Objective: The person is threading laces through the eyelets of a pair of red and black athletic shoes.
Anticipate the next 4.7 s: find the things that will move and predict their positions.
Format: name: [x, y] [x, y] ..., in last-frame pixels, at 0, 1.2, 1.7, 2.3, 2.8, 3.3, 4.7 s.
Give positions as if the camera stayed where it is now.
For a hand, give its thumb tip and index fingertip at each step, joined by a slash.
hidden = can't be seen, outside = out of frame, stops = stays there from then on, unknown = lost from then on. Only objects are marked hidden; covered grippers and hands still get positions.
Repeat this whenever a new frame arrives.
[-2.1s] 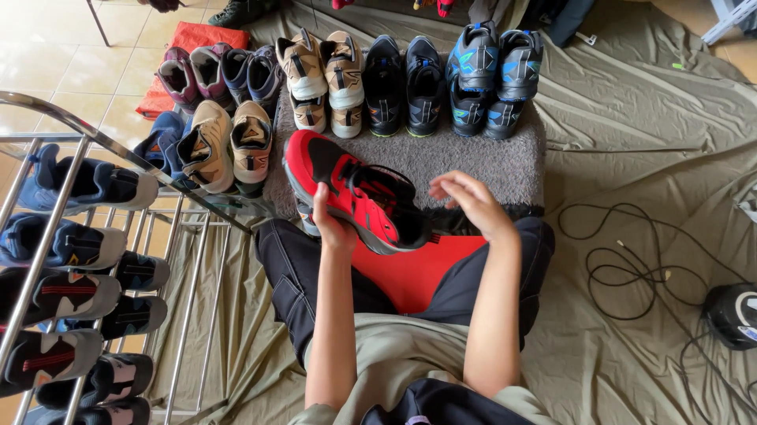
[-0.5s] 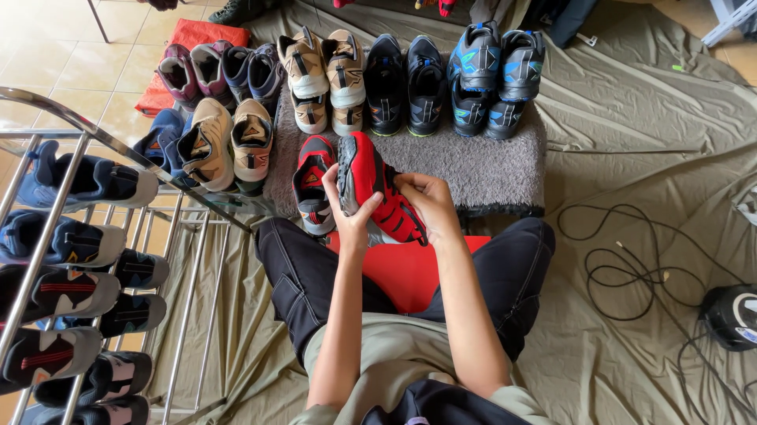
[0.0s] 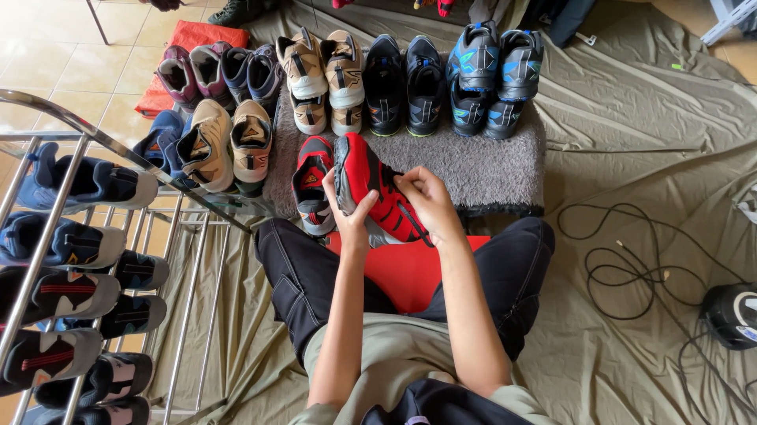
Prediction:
red and black athletic shoe: [374, 189] [359, 193] [358, 195] [350, 187] [372, 194] [386, 196] [373, 194]
black shoelace: [393, 182] [409, 187] [391, 170] [368, 207] [374, 215] [379, 217] [387, 197]
left hand: [379, 192]/[341, 168] [364, 185]/[322, 181] [359, 184]/[319, 181] [329, 186]/[334, 177] [347, 190]/[364, 173] [354, 179]/[373, 176] [345, 176]/[363, 172]
right hand: [394, 182]/[392, 182] [445, 173]/[438, 175] [427, 175]/[422, 173] [391, 238]/[378, 217] [402, 207]/[394, 194] [411, 213]/[410, 217] [404, 211]/[407, 223]

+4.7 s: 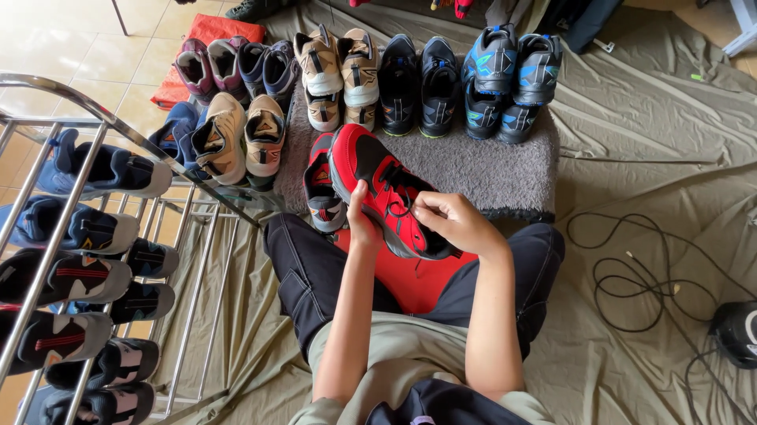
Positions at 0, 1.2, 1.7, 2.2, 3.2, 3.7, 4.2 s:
red and black athletic shoe: [386, 192] [385, 190] [384, 195] [392, 212] [396, 209] [395, 207] [401, 213]
left hand: [359, 174]/[376, 170] [370, 168]/[354, 162] [365, 167]/[358, 169] [360, 172]/[385, 171] [375, 160]/[384, 164] [372, 166]/[380, 167] [397, 180]/[390, 173]
right hand: [417, 211]/[419, 223] [415, 211]/[411, 199] [428, 200]/[425, 200] [422, 191]/[424, 189] [424, 194]/[423, 197] [420, 201]/[421, 209] [426, 193]/[430, 206]

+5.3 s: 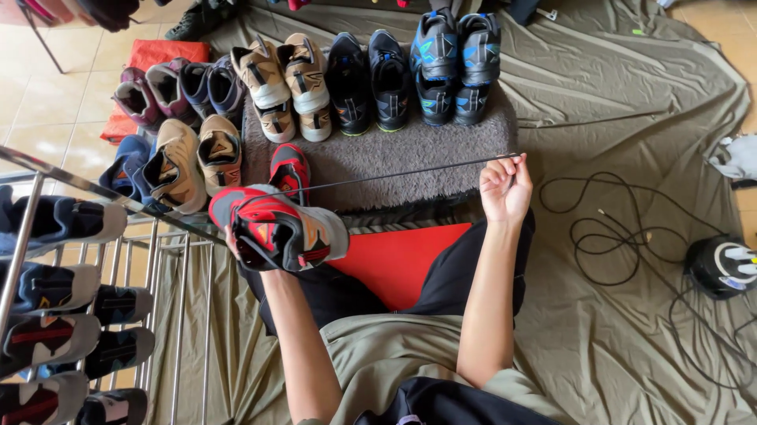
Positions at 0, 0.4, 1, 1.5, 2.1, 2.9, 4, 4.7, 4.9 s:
red and black athletic shoe: [278, 227] [288, 223] [355, 209] [359, 209] [353, 205] [346, 199] [347, 194] [337, 198] [335, 200]
black shoelace: [396, 175] [401, 176] [362, 187] [373, 187] [368, 186] [356, 182] [352, 180] [338, 177] [335, 177]
left hand: [263, 191]/[289, 190] [271, 193]/[294, 188] [323, 185]/[341, 183] [340, 183]/[335, 171] [341, 179]/[323, 167] [335, 174]/[306, 174] [313, 190]/[333, 176] [317, 189]/[330, 180] [308, 191]/[326, 183]
right hand: [524, 155]/[519, 161] [524, 153]/[515, 151] [401, 168]/[387, 177] [383, 189]/[383, 178] [387, 184]/[391, 189] [370, 190]/[366, 172] [364, 175]/[368, 177] [360, 178]/[365, 183] [375, 173]/[380, 178]

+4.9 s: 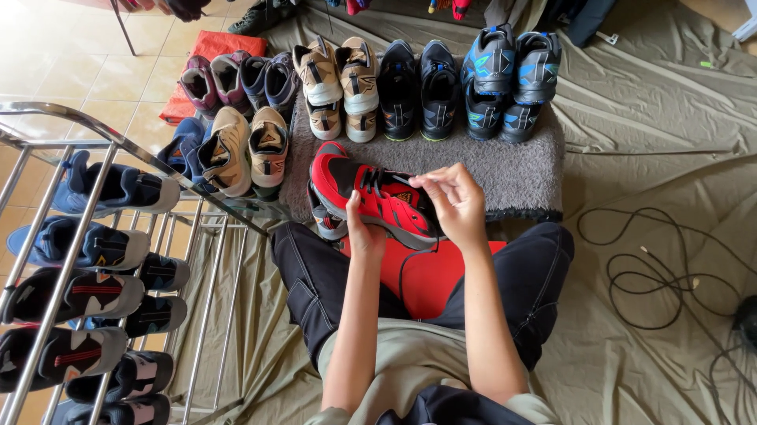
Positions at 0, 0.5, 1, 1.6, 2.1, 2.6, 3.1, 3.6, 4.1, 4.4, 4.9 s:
red and black athletic shoe: [375, 201] [369, 202] [380, 200] [378, 199] [376, 204] [397, 211] [400, 213] [400, 214] [405, 219] [401, 218] [386, 202]
black shoelace: [384, 178] [431, 186] [394, 188] [384, 190] [379, 199] [410, 202] [415, 204] [417, 211] [428, 212] [421, 209] [401, 183]
left hand: [352, 188]/[368, 182] [339, 193]/[354, 186] [381, 203]/[360, 181] [367, 205]/[364, 206] [361, 201]/[359, 212] [386, 223]/[369, 189] [389, 224]/[373, 186] [383, 222]/[371, 187] [388, 227]/[387, 191] [379, 222]/[388, 191] [379, 203]/[377, 194]
right hand: [423, 179]/[428, 184] [516, 168]/[522, 168] [412, 198]/[411, 195] [436, 198]/[442, 219] [440, 221]/[455, 242] [426, 185]/[428, 184] [430, 193]/[429, 181] [446, 204]/[435, 205] [460, 189]/[466, 201] [449, 180]/[439, 179] [428, 201]/[423, 209]

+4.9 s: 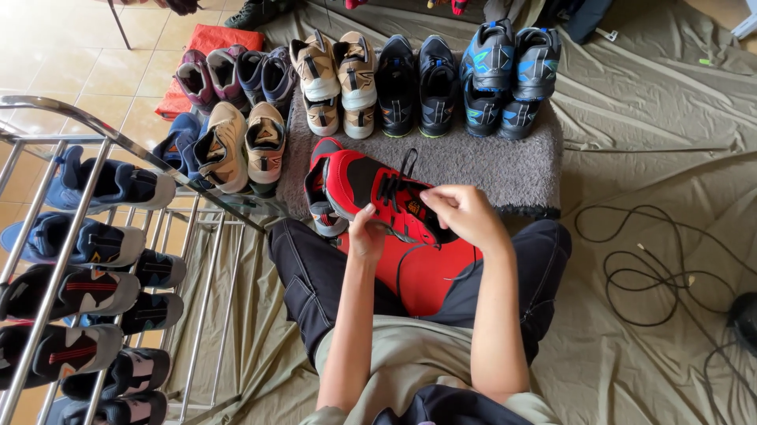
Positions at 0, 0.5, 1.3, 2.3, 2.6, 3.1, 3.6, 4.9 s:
red and black athletic shoe: [384, 198] [381, 197] [374, 197] [376, 196] [344, 198] [310, 203] [305, 206] [381, 192]
black shoelace: [400, 179] [395, 187] [399, 194] [398, 182] [400, 174] [420, 170] [441, 182] [427, 170]
left hand: [377, 199]/[376, 191] [379, 196]/[361, 173] [369, 194]/[358, 178] [364, 196]/[353, 184] [321, 190]/[327, 184] [274, 201]/[288, 193] [273, 200]/[289, 194] [382, 168]/[337, 171]
right hand: [427, 198]/[422, 206] [411, 190]/[408, 195] [423, 193]/[421, 207] [433, 189]/[430, 205] [464, 176]/[461, 190] [549, 169]/[545, 168] [609, 189]/[608, 183] [414, 180]/[418, 176]

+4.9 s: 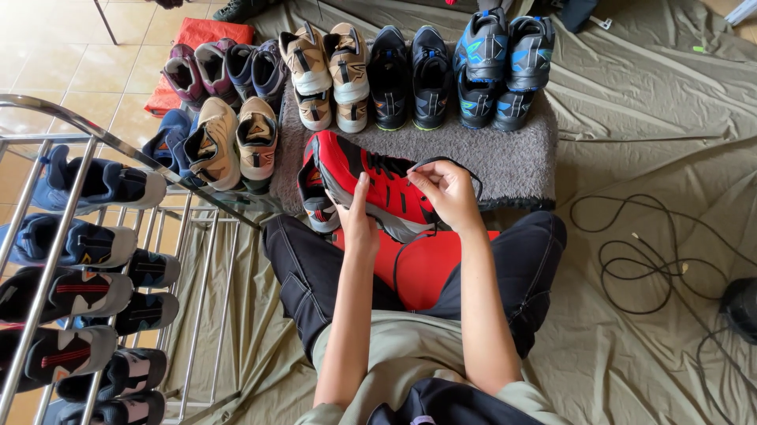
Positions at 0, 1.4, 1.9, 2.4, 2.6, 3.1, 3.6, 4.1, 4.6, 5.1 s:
red and black athletic shoe: [374, 187] [374, 183] [377, 187] [374, 186] [365, 187] [364, 187] [361, 191] [354, 192] stops
black shoelace: [420, 164] [421, 169] [413, 172] [422, 165] [415, 173] [411, 184] [423, 194] [419, 192] [410, 181] [401, 180]
left hand: [374, 163]/[329, 166] [399, 186]/[337, 166] [389, 189]/[347, 169] [383, 183]/[344, 171] [371, 180]/[335, 174] [364, 185]/[348, 176] [365, 187]/[349, 180] [355, 184]/[339, 182] [363, 185]/[322, 183] [335, 185]/[348, 180]
right hand: [407, 174]/[411, 170] [412, 181]/[409, 171] [419, 190]/[413, 180] [427, 172]/[424, 171] [446, 165]/[444, 165] [452, 163]/[472, 158] [455, 183]/[464, 190] [456, 204]/[455, 200] [439, 192]/[435, 182] [431, 192]/[439, 176]

